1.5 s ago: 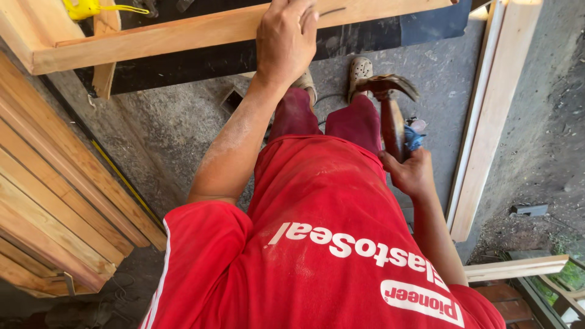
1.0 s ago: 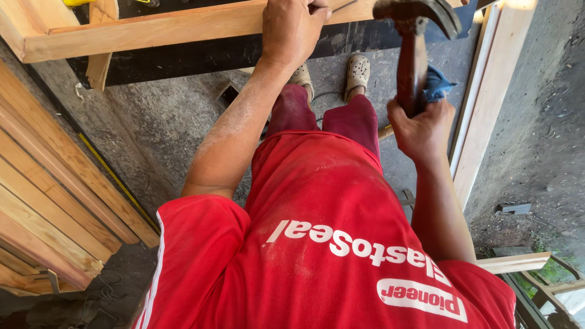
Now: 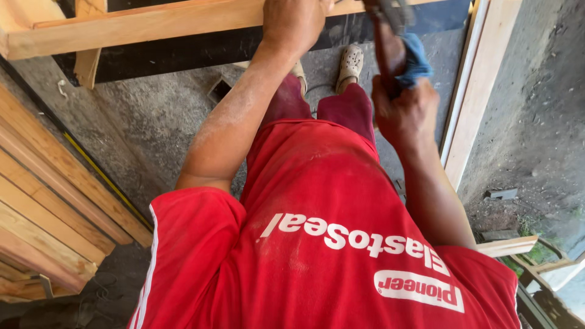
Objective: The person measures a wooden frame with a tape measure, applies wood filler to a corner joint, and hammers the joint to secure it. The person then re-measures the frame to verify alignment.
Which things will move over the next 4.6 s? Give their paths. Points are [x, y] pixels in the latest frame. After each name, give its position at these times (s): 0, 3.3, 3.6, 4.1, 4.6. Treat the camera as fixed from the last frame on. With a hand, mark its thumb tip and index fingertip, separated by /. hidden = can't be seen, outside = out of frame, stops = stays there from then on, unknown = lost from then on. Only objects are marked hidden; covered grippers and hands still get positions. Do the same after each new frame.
claw hammer with wooden handle: [389, 41] [480, 57] [465, 68] [459, 68] [474, 60]
rectangular wooden frame: [174, 20] [389, 2] [350, 18] [345, 25] [340, 28]
thin metal nail: hidden hidden outside [425, 13] [419, 14]
left hand: outside/[319, 1] outside outside [437, 11]/outside [427, 11]/outside
right hand: [377, 80]/[397, 49] [450, 72]/[472, 56] [438, 90]/[451, 77] [442, 95]/[461, 75] [457, 86]/[469, 68]

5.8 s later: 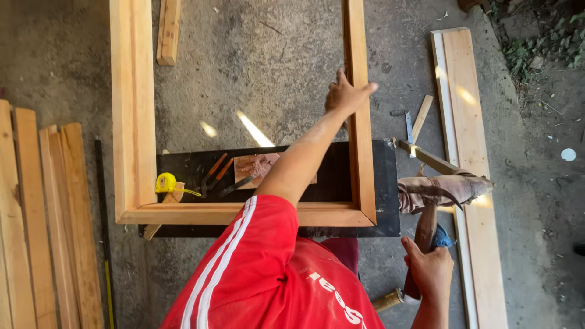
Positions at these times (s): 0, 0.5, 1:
claw hammer with wooden handle: [426, 228] [455, 222] [427, 237]
rectangular wooden frame: [233, 214] [278, 208] [341, 200]
right hand: [407, 238]/[416, 254] [435, 238]/[445, 239] [414, 256]/[426, 245]

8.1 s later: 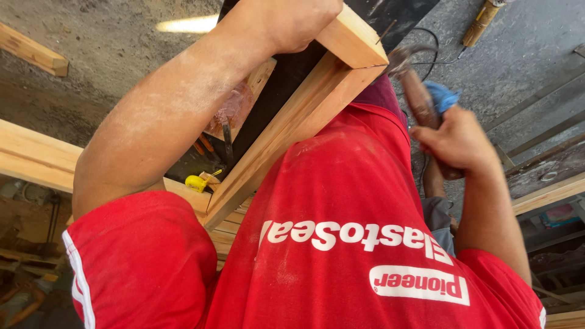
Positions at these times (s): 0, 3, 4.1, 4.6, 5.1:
claw hammer with wooden handle: [418, 96] [446, 58] [491, 62] [420, 116] [473, 61]
left hand: [310, 19]/[323, 11] [296, 29]/[311, 24] unknown
right hand: [417, 129]/[428, 122] [444, 105]/[479, 111] [470, 102]/[482, 105] [418, 146]/[431, 111] [450, 108]/[474, 94]

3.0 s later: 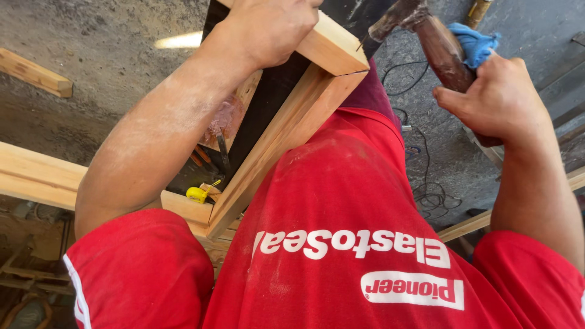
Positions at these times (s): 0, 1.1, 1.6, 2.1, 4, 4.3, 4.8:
claw hammer with wooden handle: [441, 50] [490, 51] [417, 110] [467, 50] outside outside outside
rectangular wooden frame: [274, 137] hidden hidden [273, 143] [232, 144] [251, 127] [248, 158]
right hand: [444, 99]/[481, 103] [471, 94]/[484, 97] [417, 142]/[428, 105] [447, 100]/[472, 84] [467, 38]/[480, 18] [450, 38]/[462, 30] [350, 47]/outside

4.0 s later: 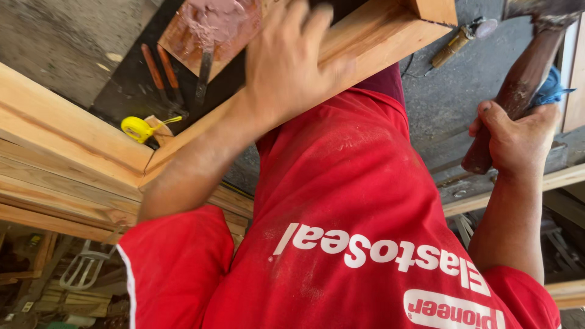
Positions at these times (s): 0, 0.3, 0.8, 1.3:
claw hammer with wooden handle: [528, 71] [519, 63] [487, 37] [368, 5]
rectangular wooden frame: [238, 114] [258, 99] [238, 133] [188, 156]
left hand: [361, 77]/[334, 12] [326, 79]/[333, 41] outside outside
right hand: [489, 106]/[505, 97] [475, 99]/[486, 98] [425, 73]/[497, 42] [329, 57]/[386, 24]

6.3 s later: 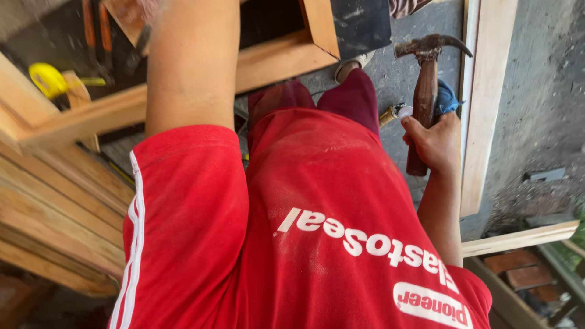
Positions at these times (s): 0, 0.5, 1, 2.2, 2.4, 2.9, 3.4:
claw hammer with wooden handle: [425, 93] [367, 39] [427, 65] [344, 116] stops
yellow tape measure: [48, 80] hidden hidden [235, 120] [252, 125] [392, 36] [480, 46]
right hand: [406, 118]/[415, 107] [368, 65]/[371, 53] [425, 32]/[456, 39] [244, 127]/[229, 118] [245, 160]/[213, 128] [411, 44]/[424, 11] outside

